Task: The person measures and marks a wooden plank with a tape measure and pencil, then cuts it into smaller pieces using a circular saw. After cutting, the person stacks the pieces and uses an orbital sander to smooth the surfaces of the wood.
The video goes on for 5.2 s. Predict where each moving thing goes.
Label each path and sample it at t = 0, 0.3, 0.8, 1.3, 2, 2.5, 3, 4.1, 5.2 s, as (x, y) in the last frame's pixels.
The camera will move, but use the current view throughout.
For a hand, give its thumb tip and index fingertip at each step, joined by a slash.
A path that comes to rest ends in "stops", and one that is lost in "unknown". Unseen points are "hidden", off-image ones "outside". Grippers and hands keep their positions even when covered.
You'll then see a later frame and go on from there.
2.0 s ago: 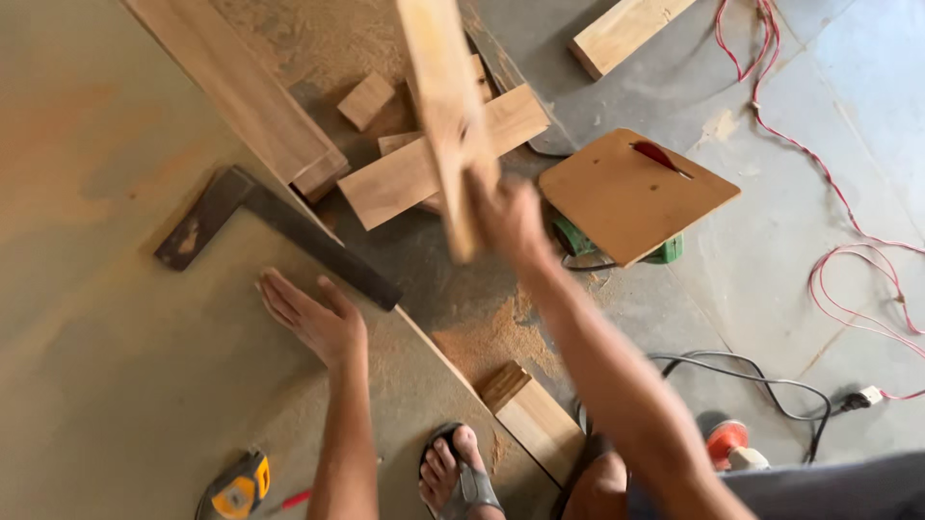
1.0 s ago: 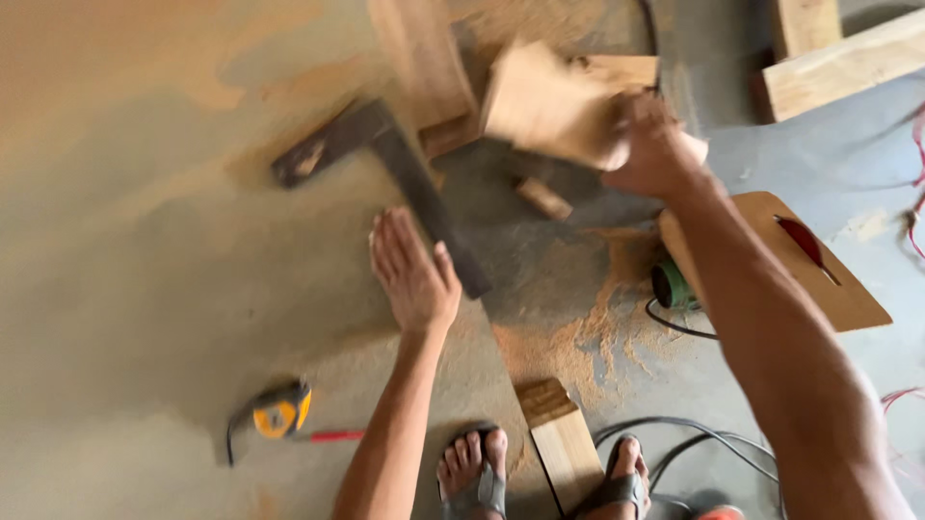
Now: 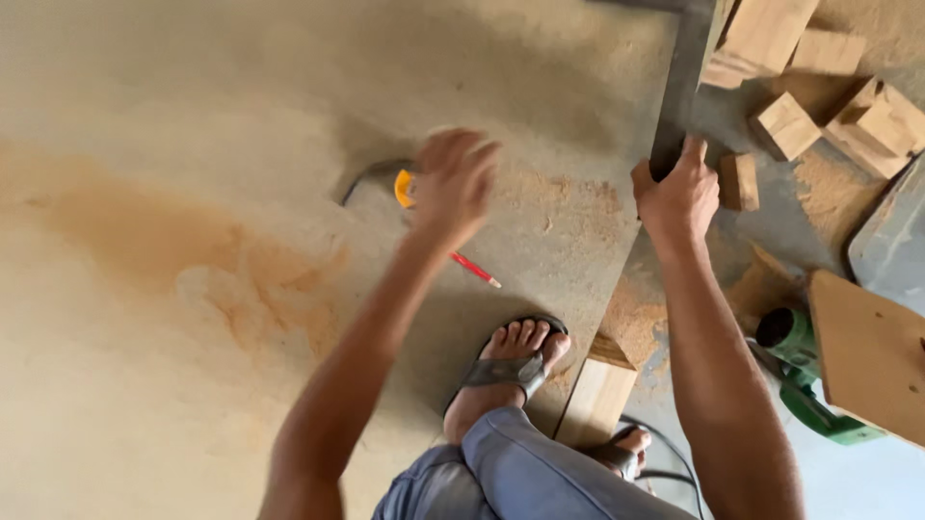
dark metal try square: (685, 58) (652, 50) (421, 126) (219, 363) hidden hidden hidden hidden hidden
yellow tape measure: (408, 186) (417, 215) (225, 368) (229, 487) hidden hidden hidden hidden hidden
red pencil: (473, 269) (473, 269) (226, 332) (201, 463) hidden hidden hidden hidden hidden
wooden plank with chipped edge: (769, 22) (769, 22) (769, 22) (769, 22) (769, 22) outside outside outside (396, 124)
stack of wooden planks: (754, 43) (754, 43) (754, 43) (754, 43) (754, 43) (720, 27) outside (762, 39) (487, 117)
left hand: (493, 182)/(501, 150) (427, 286)/(435, 234) (251, 353)/(235, 356) (251, 464)/(217, 500) (331, 333)/(279, 331) (531, 107)/(498, 64) (532, 108)/(500, 57) (529, 86)/(500, 35) (330, 103)/(332, 68)
right hand: (637, 166)/(678, 149) (623, 154)/(648, 142) (470, 220)/(483, 175) (333, 397)/(322, 363) (509, 152)/(512, 160) (706, 75)/(718, 86) (726, 44)/(701, 86) (669, 150)/(785, 122) (545, 219)/(566, 109)

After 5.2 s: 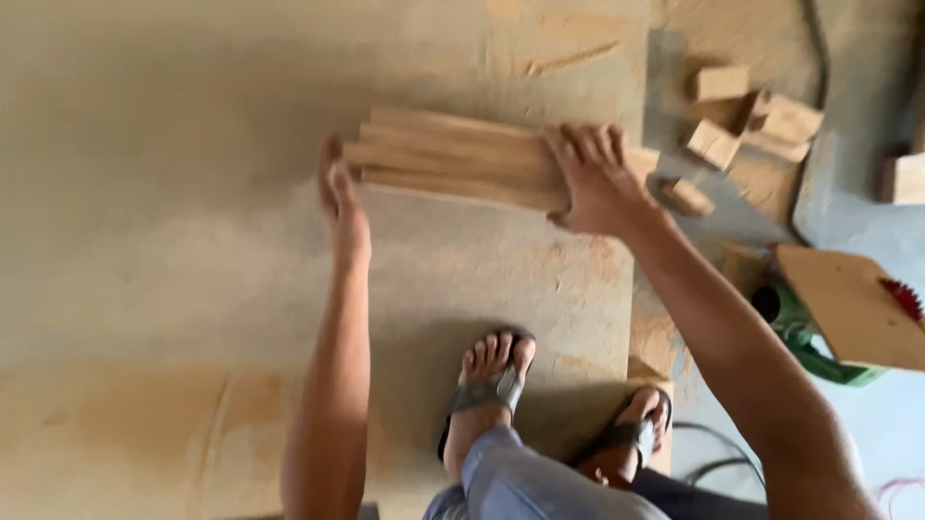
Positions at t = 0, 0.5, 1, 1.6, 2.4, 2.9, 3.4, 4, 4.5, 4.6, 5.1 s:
wooden plank with chipped edge: (477, 189) (480, 193) (499, 183) (481, 177) (465, 178) (466, 194) (566, 172) (744, 227) (110, 397) (65, 438) outside
stack of wooden planks: (484, 156) (493, 150) (501, 145) (486, 137) (471, 113) stops
angle grinder with orange sanding disc: outside outside outside outside outside outside outside outside outside outside (805, 515)
left hand: (332, 175)/(322, 143) (325, 147)/(333, 126) (334, 160)/(358, 149) (292, 152)/(317, 137) (316, 188)/(304, 179) (328, 217)/(329, 206) (401, 215)/(395, 202) (670, 272)/(644, 163) (397, 174)/(336, 91) (346, 141)/(275, 65) (331, 58)/outside
right hand: (546, 230)/(543, 132) (644, 164)/(639, 138) (643, 122)/(636, 93) (651, 127)/(638, 100) (626, 184)/(610, 180) (588, 202)/(590, 191) (702, 175)/(731, 155) (771, 265)/(878, 129) unknown

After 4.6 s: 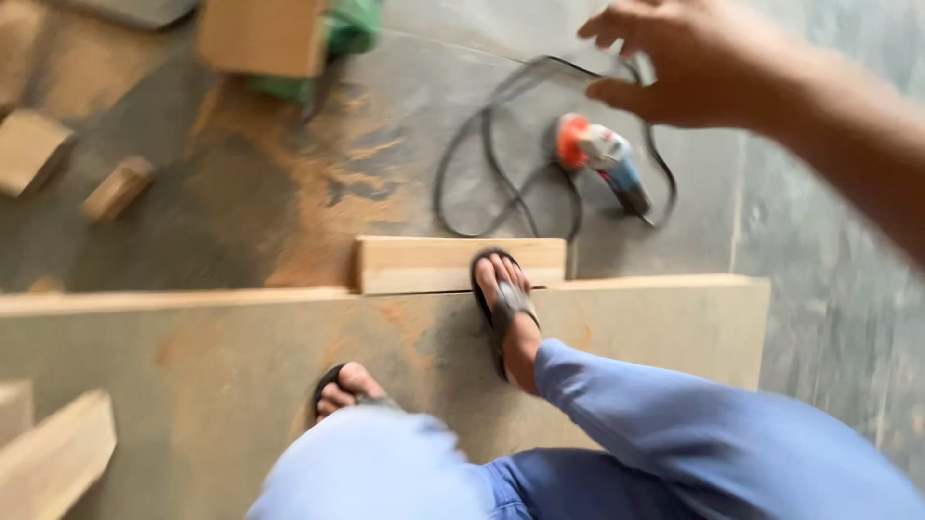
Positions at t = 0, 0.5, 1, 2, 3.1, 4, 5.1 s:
wooden plank with chipped edge: (51, 462) (96, 122) (458, 156) (496, 256) (481, 254) (484, 259) (450, 297)
angle grinder with orange sanding disc: (604, 159) (815, 441) outside outside outside outside outside
left hand: (214, 182)/(161, 150) (191, 132)/(125, 89) (471, 193)/(448, 139) (491, 274)/(473, 242) (477, 277)/(459, 243) (477, 278)/(462, 249) (456, 284)/(463, 256)
right hand: (601, 98)/(599, 43) (769, 443)/(803, 438) (908, 459)/outside (696, 320)/(672, 294) (740, 300)/(670, 289) (805, 292)/(684, 276) (530, 396)/(580, 347)

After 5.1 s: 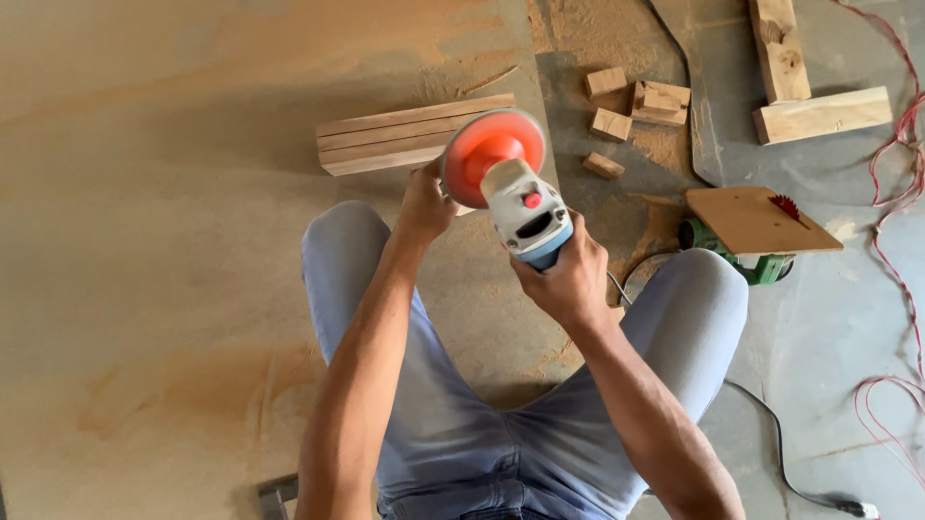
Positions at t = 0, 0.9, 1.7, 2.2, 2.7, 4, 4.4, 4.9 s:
wooden plank with chipped edge: (454, 198) (468, 164) (476, 156) (455, 167) (467, 162) (472, 160) (452, 184) (479, 151)
angle grinder with orange sanding disc: (520, 207) (564, 187) (591, 174) (534, 191) (565, 177) (585, 170) (524, 189) (613, 160)
right hand: (513, 251)/(554, 209) (544, 226)/(585, 197) (561, 211)/(603, 181) (524, 234)/(565, 201) (549, 220)/(588, 184) (561, 211)/(599, 178) (521, 234)/(558, 199) (579, 204)/(616, 171)

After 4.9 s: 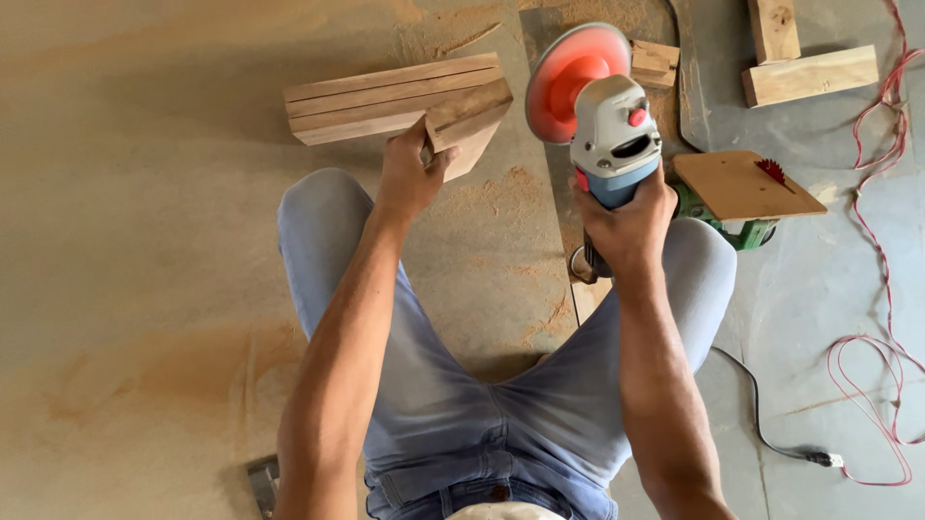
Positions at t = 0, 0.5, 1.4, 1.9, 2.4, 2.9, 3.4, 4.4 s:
wooden plank with chipped edge: (468, 124) (463, 122) (468, 133) (455, 115) (420, 107) (451, 143) (469, 131) (449, 140)
angle grinder with orange sanding disc: (610, 134) (595, 136) (601, 146) (660, 145) (655, 158) (655, 149) (595, 162) (547, 164)
left hand: (454, 148)/(446, 126) (453, 148)/(445, 122) (455, 153)/(447, 129) (459, 139)/(434, 71) (467, 129)/(381, 66) (449, 155)/(434, 121) (461, 150)/(450, 129) (451, 154)/(449, 128)
right hand: (574, 181)/(613, 147) (566, 183)/(607, 144) (572, 189)/(614, 156) (622, 169)/(648, 151) (622, 177)/(641, 161) (618, 173)/(640, 155) (563, 202)/(604, 165) (535, 214)/(574, 177)

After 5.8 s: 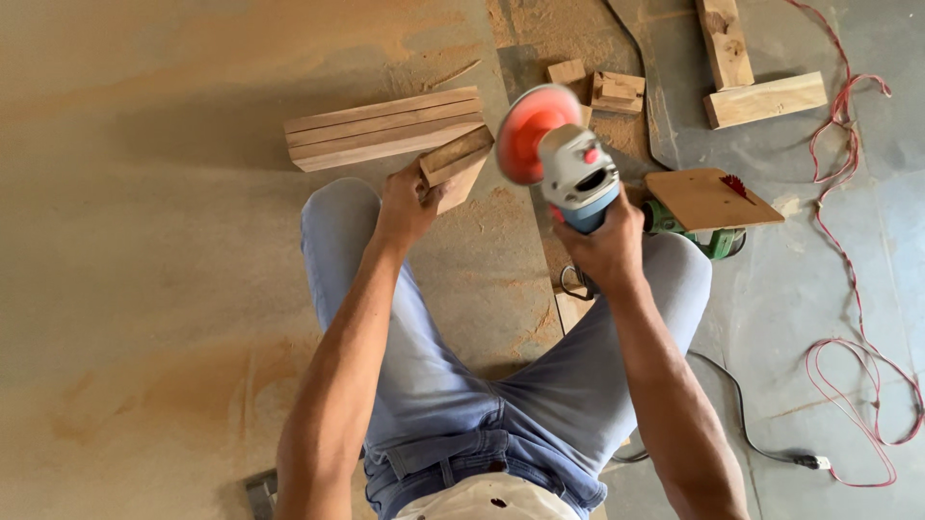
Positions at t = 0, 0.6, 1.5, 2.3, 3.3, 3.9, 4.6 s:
wooden plank with chipped edge: (457, 163) (455, 166) (431, 179) (452, 172) (450, 173) (442, 175) (451, 157)
angle grinder with orange sanding disc: (572, 170) (556, 177) (509, 196) (551, 180) (551, 180) (533, 183) (609, 165)
right hand: (550, 213)/(584, 175) (543, 218)/(572, 176) (509, 241)/(544, 204) (536, 225)/(569, 186) (540, 225)/(572, 181) (523, 227)/(555, 195) (581, 203)/(605, 182)

